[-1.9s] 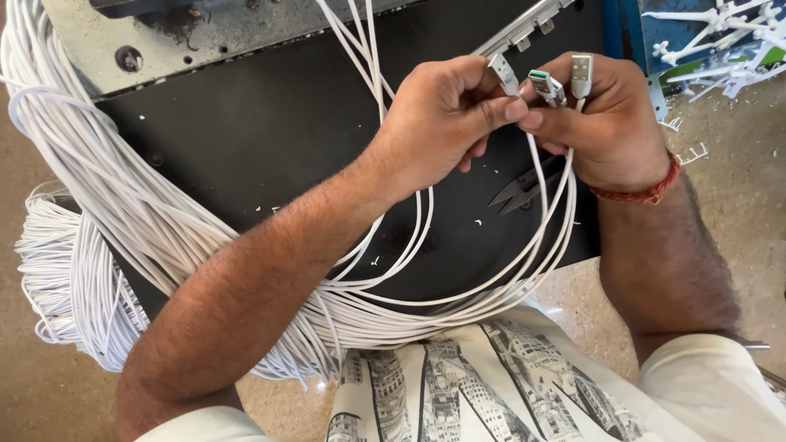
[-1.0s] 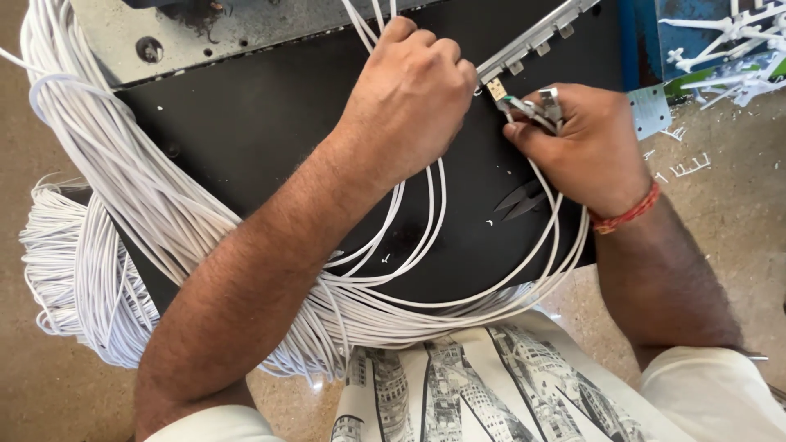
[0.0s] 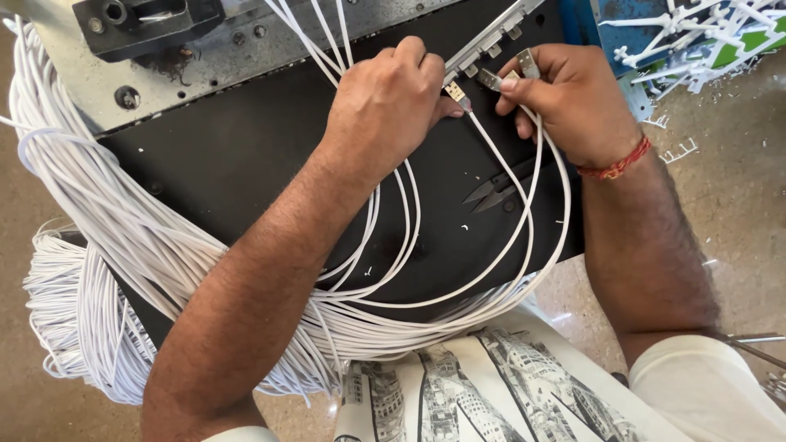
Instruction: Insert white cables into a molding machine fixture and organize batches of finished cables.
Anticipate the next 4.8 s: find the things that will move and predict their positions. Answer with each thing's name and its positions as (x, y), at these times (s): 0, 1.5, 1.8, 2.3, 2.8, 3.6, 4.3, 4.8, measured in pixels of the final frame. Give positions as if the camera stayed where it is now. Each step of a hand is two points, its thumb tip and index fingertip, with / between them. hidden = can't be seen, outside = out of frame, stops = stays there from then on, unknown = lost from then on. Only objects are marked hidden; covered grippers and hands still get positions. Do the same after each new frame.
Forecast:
left hand: (458, 112)/(424, 84) (447, 112)/(410, 85) (448, 114)/(411, 87) (444, 116)/(413, 91) (444, 112)/(413, 84) (443, 113)/(410, 86) stops
right hand: (508, 80)/(501, 85) (529, 57)/(516, 50) (515, 60)/(505, 58) (509, 64)/(501, 64) (537, 71)/(532, 36) (573, 60)/(554, 55) (548, 70)/(543, 43) (532, 57)/(518, 22)

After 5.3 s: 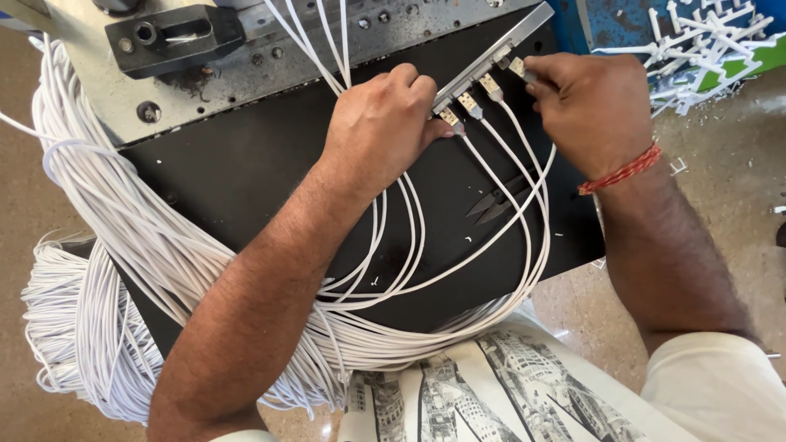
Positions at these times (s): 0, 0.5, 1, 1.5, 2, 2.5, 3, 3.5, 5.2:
metal connector fixture bar: (485, 64) (485, 61) (469, 62) (441, 109) (441, 109) (441, 109) (441, 109) (441, 109) hidden
metal connector fixture bar: hidden hidden hidden hidden outside outside (443, 107) outside (341, 83)
bunch of white USB cables: (532, 199) (531, 198) (508, 180) (557, 272) (557, 272) (557, 272) (557, 272) (557, 272) (389, 75)
bunch of white USB cables: (338, 79) (338, 79) (338, 79) (310, 18) (342, 46) (520, 187) (501, 270) outside hidden
white plastic molding runner: hidden hidden hidden hidden outside (534, 272) hidden (467, 159) (308, 230)
left hand: (451, 132)/(417, 109) (452, 131)/(414, 109) (451, 122)/(426, 91) (371, 28)/(350, 48) outside/(252, 10) (470, 321)/(455, 243) (536, 351)/(533, 332) outside (347, 9)/(388, 33)
right hand: (534, 81)/(530, 63) (523, 83)/(526, 72) (490, 33)/(512, 5) unknown

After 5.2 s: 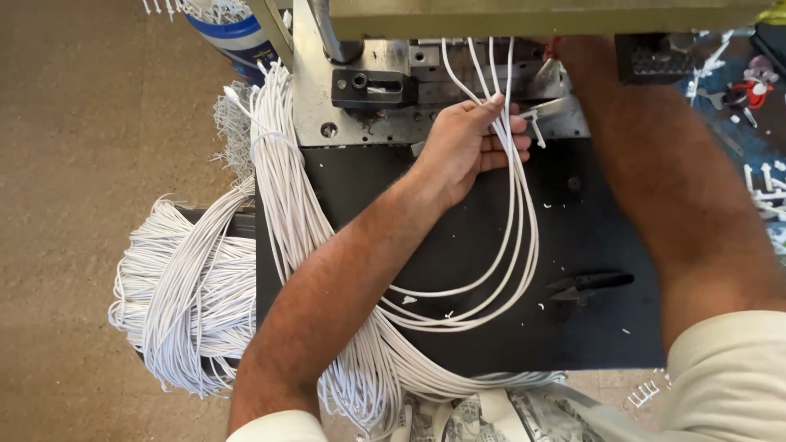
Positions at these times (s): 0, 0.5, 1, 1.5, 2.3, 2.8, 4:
metal connector fixture bar: hidden (489, 26) hidden hidden (477, 37) hidden hidden
metal connector fixture bar: (531, 113) (531, 113) (531, 113) (531, 113) (531, 113) (531, 113) (628, 225)
bunch of white USB cables: (506, 141) (513, 132) (507, 147) (511, 157) (504, 204) stops
white plastic molding runner: (536, 125) (536, 125) (536, 125) (536, 125) (536, 125) (536, 125) (634, 245)
left hand: (495, 95)/(515, 116) (478, 72)/(451, 22) (478, 102)/(473, 26) (479, 98)/(468, 18) (311, 338)/(292, 311) (259, 336)/(244, 316) (249, 354)/(246, 341)
right hand: (502, 4)/(507, 6) (522, 40)/(516, 23) (481, 74)/(489, 28) (458, 66)/(487, 18) (582, 342)/(602, 323) (688, 325)/(689, 305) (622, 262)/(627, 229)

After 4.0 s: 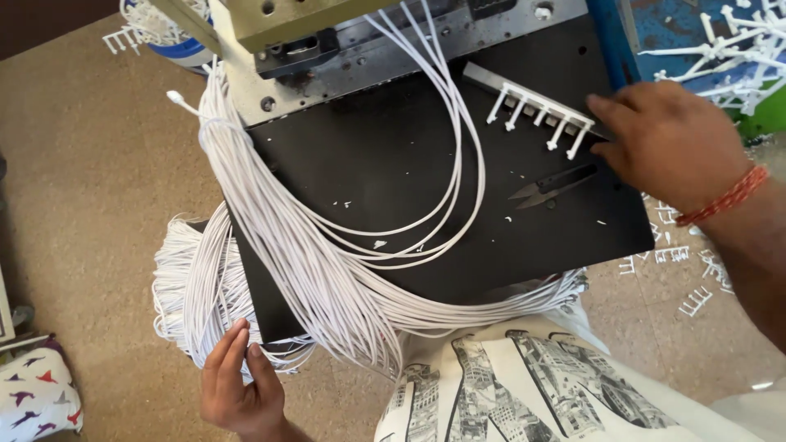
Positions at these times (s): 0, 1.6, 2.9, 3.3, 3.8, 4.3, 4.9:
black thread snips: (553, 187) (553, 187) (528, 190) (670, 68) hidden hidden hidden
bunch of white USB cables: hidden hidden hidden hidden hidden (461, 303) (520, 334)
left hand: (249, 336)/(242, 326) (301, 297)/(298, 284) (380, 324)/(377, 311) (328, 329)/(325, 319) (368, 330)/(360, 322) (359, 330)/(350, 325) (466, 332)/(448, 290)
right hand: (593, 145)/(591, 107) outside (540, 207)/(537, 186) (671, 85)/(677, 67) (516, 331)/(513, 294) (471, 308)/(467, 295) (565, 367)/(517, 323)

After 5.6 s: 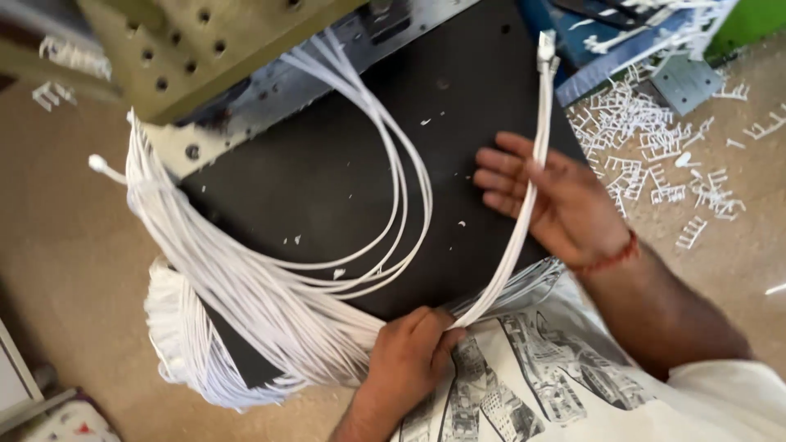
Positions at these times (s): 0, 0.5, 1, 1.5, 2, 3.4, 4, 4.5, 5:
bunch of white USB cables: (534, 184) (515, 170) (430, 149) (432, 150) (441, 137) (512, 178) stops
single white USB cable: hidden hidden hidden hidden hidden (421, 122) (416, 115) (401, 113) (407, 99)
left hand: (459, 330)/(447, 326) (424, 265)/(421, 208) (364, 111)/(368, 97) (365, 115)/(361, 116) (347, 106)/(346, 98) (420, 136)/(423, 130) (411, 126)/(421, 125) (400, 124)/(408, 117) (403, 110)/(413, 101)
right hand: (532, 168)/(497, 147) (527, 133)/(472, 166) (417, 123)/(392, 139) (423, 140)/(407, 143) (424, 116)/(419, 118) (433, 82)/(433, 64) (442, 108)/(456, 84) unknown

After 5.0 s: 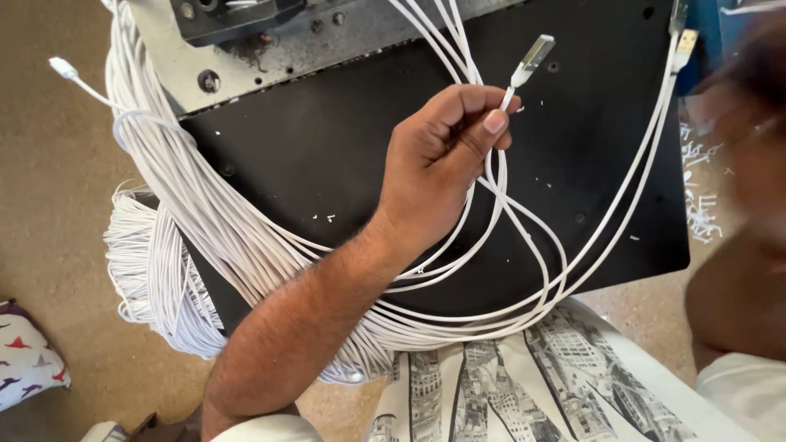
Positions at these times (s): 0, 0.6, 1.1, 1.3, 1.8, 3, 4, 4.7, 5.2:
black thread snips: hidden (546, 126) (552, 138) (547, 153) (548, 155) (535, 147) (586, 142) outside outside
single white USB cable: (506, 101) (517, 136) (517, 143) (523, 159) (520, 153) (512, 156) (528, 146) (483, 107) (581, 35)
left hand: (499, 115)/(511, 104) (517, 140)/(520, 129) (523, 157)/(508, 154) (527, 167)/(514, 164) (521, 165)/(499, 169) (519, 158)/(497, 163) (526, 155)/(524, 142) (487, 98)/(487, 95) (551, 153)/(537, 167)
right hand: (643, 138)/(676, 74) (539, 156)/(549, 91) (533, 156)/(550, 99) (537, 171)/(537, 107) (533, 165)/(545, 124) (522, 168)/(543, 124) (559, 156)/(581, 119) (573, 121)/(601, 81) (576, 51)/(568, 52)

